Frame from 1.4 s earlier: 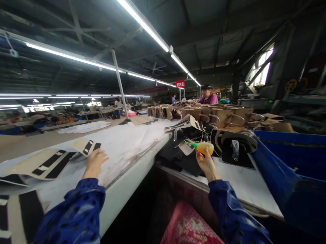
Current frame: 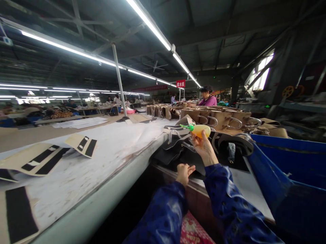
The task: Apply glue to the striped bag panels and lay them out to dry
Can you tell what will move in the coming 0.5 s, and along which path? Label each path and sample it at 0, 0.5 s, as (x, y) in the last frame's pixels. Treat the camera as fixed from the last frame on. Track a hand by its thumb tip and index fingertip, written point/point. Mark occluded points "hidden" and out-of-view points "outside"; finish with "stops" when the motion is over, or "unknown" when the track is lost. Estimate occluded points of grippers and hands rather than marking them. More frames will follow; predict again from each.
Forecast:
yellow glue bottle with green nozzle: (201, 131) (213, 178)
left hand: (187, 158)/(187, 158) (190, 175)/(192, 170)
right hand: (202, 129)/(198, 128) (214, 178)/(208, 173)

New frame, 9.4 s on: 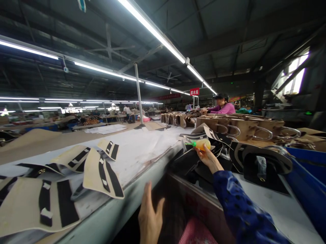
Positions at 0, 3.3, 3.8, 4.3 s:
yellow glue bottle with green nozzle: (202, 144) hidden (218, 192) (217, 195)
beige bag panel with black stripes: hidden (184, 201) (180, 208) (178, 209)
left hand: (158, 197)/(149, 183) (164, 205)/(159, 202) (160, 211)/(155, 204) (158, 213)/(154, 212)

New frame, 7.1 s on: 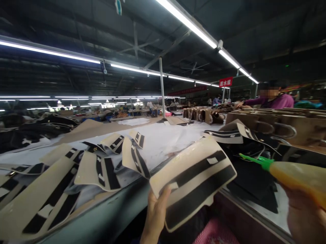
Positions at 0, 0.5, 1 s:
yellow glue bottle with green nozzle: hidden (318, 183) (301, 182)
beige bag panel with black stripes: (194, 180) (162, 145) (162, 146)
left hand: (168, 182)/(166, 175) (161, 147)/(157, 144) (167, 161)/(153, 154)

